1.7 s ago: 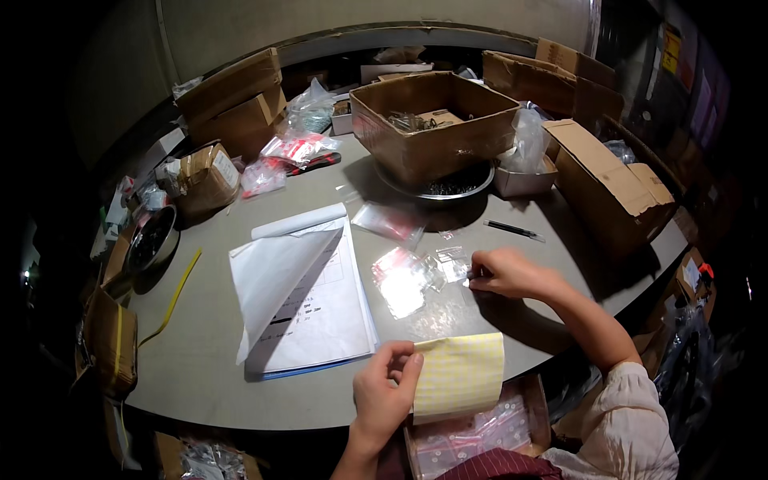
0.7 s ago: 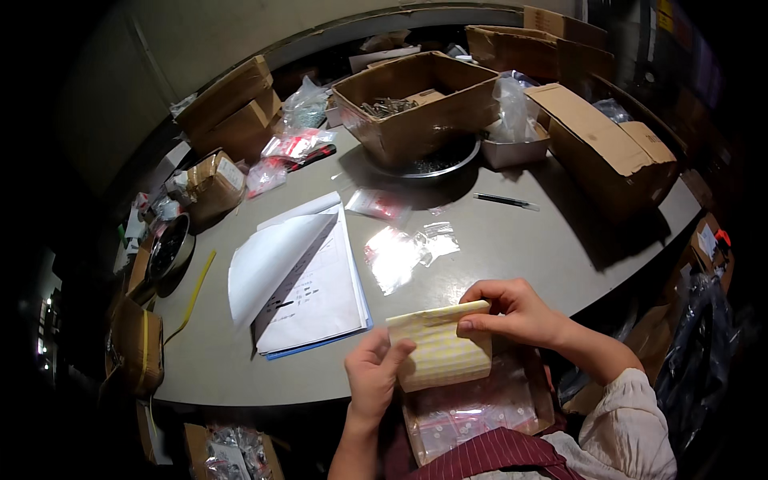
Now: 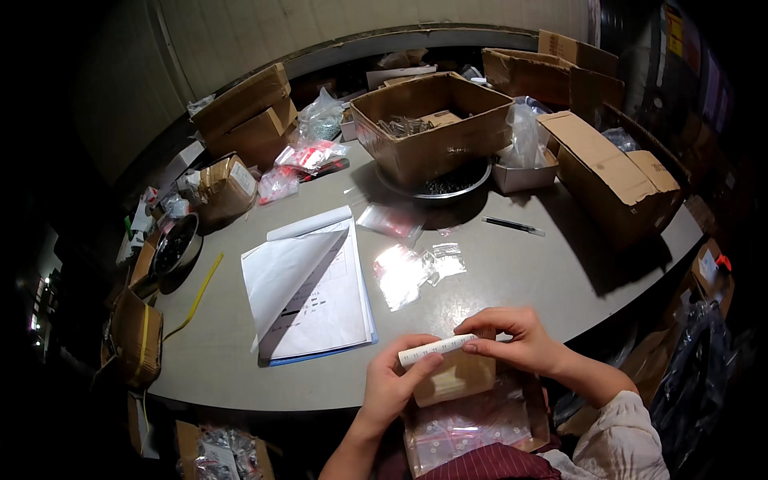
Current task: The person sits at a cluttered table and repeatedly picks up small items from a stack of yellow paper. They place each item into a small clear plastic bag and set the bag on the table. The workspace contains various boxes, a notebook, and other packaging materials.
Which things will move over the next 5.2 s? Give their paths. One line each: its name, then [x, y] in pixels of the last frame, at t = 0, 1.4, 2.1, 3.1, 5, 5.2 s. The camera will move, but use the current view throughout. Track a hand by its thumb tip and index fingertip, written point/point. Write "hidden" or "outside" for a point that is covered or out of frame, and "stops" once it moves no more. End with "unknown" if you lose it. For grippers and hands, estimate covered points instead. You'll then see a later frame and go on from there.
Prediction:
yellow label sheet: [451, 368] [443, 369] [438, 368] [441, 383] [407, 369] [411, 369]
small clear zip bag: hidden hidden hidden hidden [482, 317] [481, 387]
left hand: [438, 358]/[435, 343] [426, 340]/[419, 335] [419, 340]/[413, 332] [421, 356]/[418, 348] [374, 340]/[374, 337] [377, 341]/[377, 336]
right hand: [466, 347]/[460, 333] [462, 254]/[467, 244] [448, 271]/[450, 243] [468, 348]/[464, 336] [493, 325]/[478, 306] [499, 386]/[481, 372]

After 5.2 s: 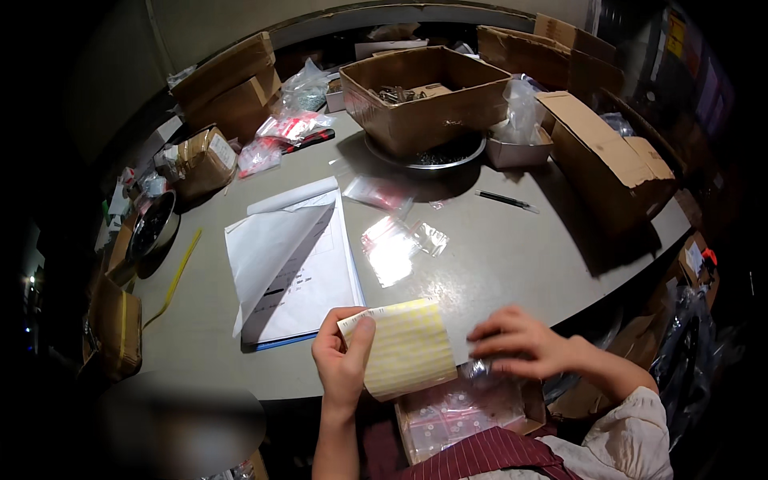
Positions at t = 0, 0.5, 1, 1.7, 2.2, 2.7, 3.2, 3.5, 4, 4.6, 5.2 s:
yellow label sheet: [406, 349] [428, 362] [421, 343] [415, 343] [440, 349] [441, 362] [427, 362] [422, 358] [430, 345] [434, 342] [420, 342]
small clear zip bag: [431, 239] [431, 239] [426, 236] [483, 361] hidden hidden hidden hidden hidden hidden hidden
small clear zip bag: hidden hidden hidden hidden hidden hidden hidden hidden [414, 222] [414, 221] [485, 283]
left hand: [369, 320]/[368, 314] [402, 335]/[397, 328] [379, 317]/[378, 307] [371, 322]/[374, 313] [403, 336]/[400, 328] [410, 328]/[404, 332] [395, 325]/[391, 331] [390, 323]/[387, 330] [394, 325]/[390, 328] [391, 324]/[390, 319] [364, 329]/[368, 321]
right hand: [497, 366]/[479, 351] [466, 329]/[463, 311] [449, 244]/[438, 232] [492, 362]/[488, 348] [451, 328]/[448, 308] [434, 324]/[433, 311] [434, 326]/[418, 307] [438, 322]/[415, 305] [425, 227]/[428, 218] [429, 229]/[424, 217] [498, 299]/[480, 269]

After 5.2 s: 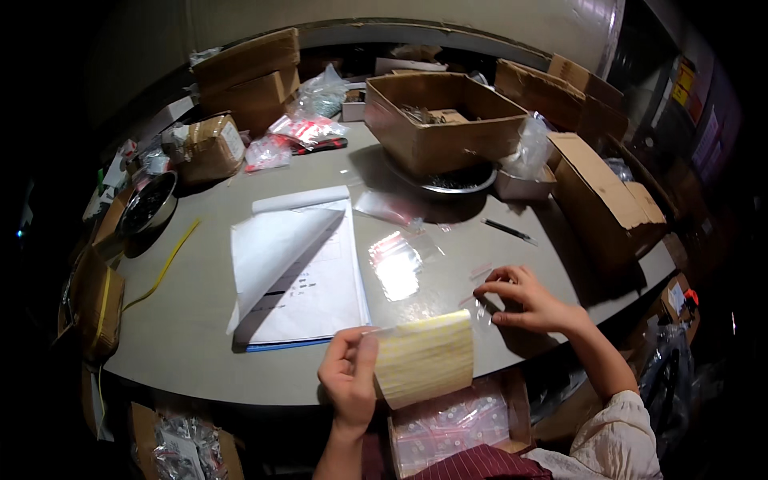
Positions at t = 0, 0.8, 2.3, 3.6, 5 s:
yellow label sheet: [424, 358] [437, 428] [437, 391] [430, 379] [449, 388]
small clear zip bag: [484, 307] [471, 360] hidden hidden hidden
small clear zip bag: [486, 281] [478, 319] hidden hidden hidden
left hand: [369, 341]/[372, 333] [443, 390]/[447, 380] [409, 338]/[402, 346] [399, 333]/[396, 338] [420, 345]/[423, 344]
right hand: [494, 324]/[479, 293] [496, 380]/[488, 366] [436, 357]/[430, 339] [426, 250]/[433, 231] [444, 353]/[441, 339]

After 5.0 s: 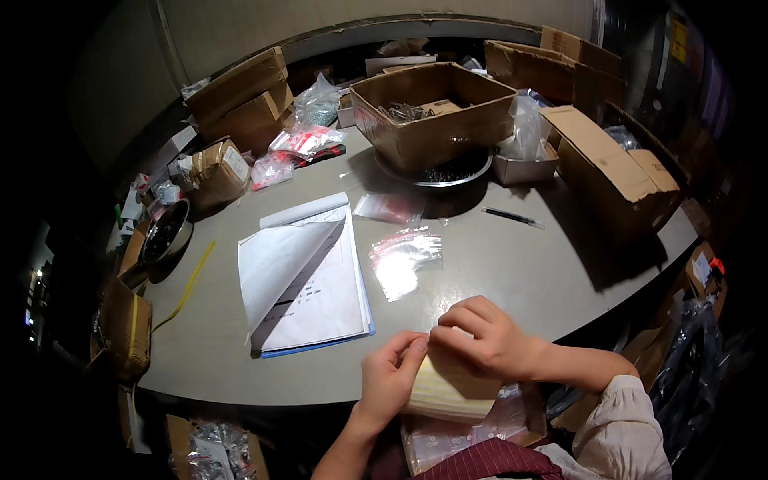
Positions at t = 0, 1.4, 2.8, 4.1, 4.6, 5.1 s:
yellow label sheet: [454, 383] [414, 386] [454, 372] [431, 354] stops
small clear zip bag: [425, 248] [487, 322] hidden hidden hidden hidden
small clear zip bag: hidden hidden hidden [414, 249] [434, 237] [441, 238]
left hand: [423, 342]/[428, 340] [362, 340]/[374, 342] [431, 363]/[424, 349] [408, 326]/[401, 325] stops
right hand: [448, 348]/[441, 335] [490, 322]/[489, 300] [467, 368]/[454, 345] [430, 259]/[430, 250] [447, 248]/[454, 234] [446, 249]/[448, 230]

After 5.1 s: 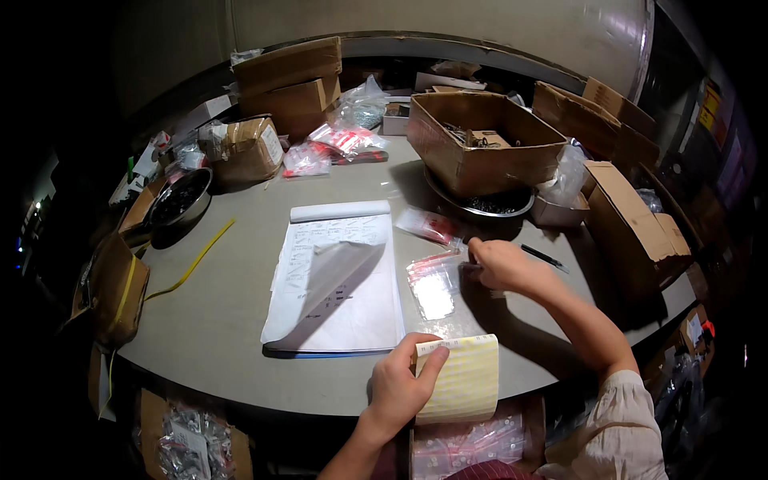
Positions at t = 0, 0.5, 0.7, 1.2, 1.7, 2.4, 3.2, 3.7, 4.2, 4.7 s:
yellow label sheet: [458, 378] [450, 373] [460, 388] [460, 390] [450, 380] [456, 378] [446, 376] [458, 394] [450, 378] [450, 372]
small clear zip bag: [470, 264] [510, 387] hidden hidden hidden hidden hidden hidden hidden hidden
small clear zip bag: hidden [453, 270] [453, 270] [453, 270] [453, 270] [448, 272] [497, 397] hidden hidden hidden
left hand: [439, 351]/[430, 347] [420, 348]/[419, 343] [433, 357]/[431, 350] [440, 363]/[438, 356] [426, 345]/[418, 341] [431, 351]/[423, 348] [410, 353]/[407, 345] [434, 368]/[430, 359] [419, 349]/[414, 345] [421, 346]/[414, 343]
right hand: [473, 276]/[479, 258] [518, 402]/[501, 385] [531, 411]/[515, 401] [489, 354]/[484, 337] [473, 289]/[469, 281] [454, 267]/[451, 257] [510, 403]/[497, 394] [500, 362]/[498, 347] [485, 335]/[488, 325] [461, 261]/[464, 250]

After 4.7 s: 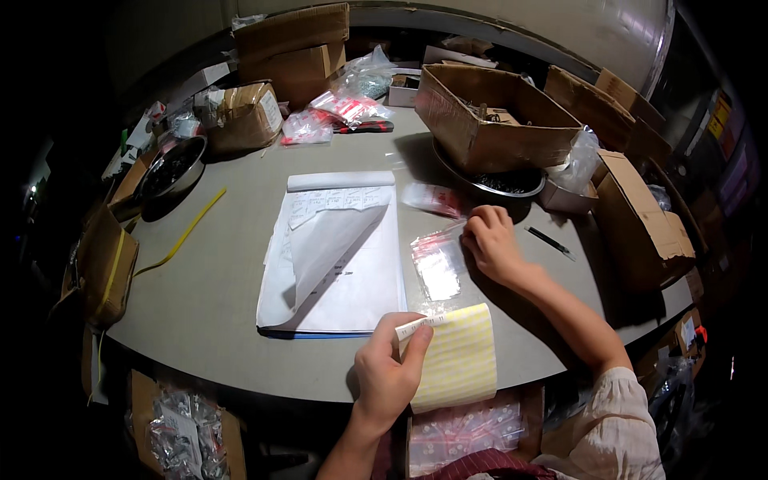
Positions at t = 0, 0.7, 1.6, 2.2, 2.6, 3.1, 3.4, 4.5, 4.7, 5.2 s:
yellow label sheet: [454, 358] [458, 365] [460, 372] [459, 365] [463, 365] [462, 363] [454, 363] [453, 364] [471, 389] [463, 386]
small clear zip bag: hidden hidden [461, 250] [462, 237] [472, 244] [490, 255] [510, 345] [523, 388] hidden hidden
small clear zip bag: hidden hidden hidden hidden hidden [494, 238] [501, 297] hidden hidden hidden
left hand: [424, 329]/[416, 325] [432, 338]/[427, 332] [433, 335]/[428, 332] [436, 332]/[429, 330] [438, 334]/[432, 331] [431, 332]/[426, 329] [407, 334]/[407, 331] [394, 334]/[400, 327] [428, 344]/[429, 343] [433, 341]/[429, 345]
right hand: [465, 240]/[470, 229] [525, 347]/[516, 330] [465, 336]/[461, 327] [472, 251]/[481, 237] [456, 253]/[455, 242] [484, 283]/[483, 250] [511, 350]/[501, 328] [527, 378]/[513, 369] [533, 333]/[522, 317] [465, 356]/[454, 335]

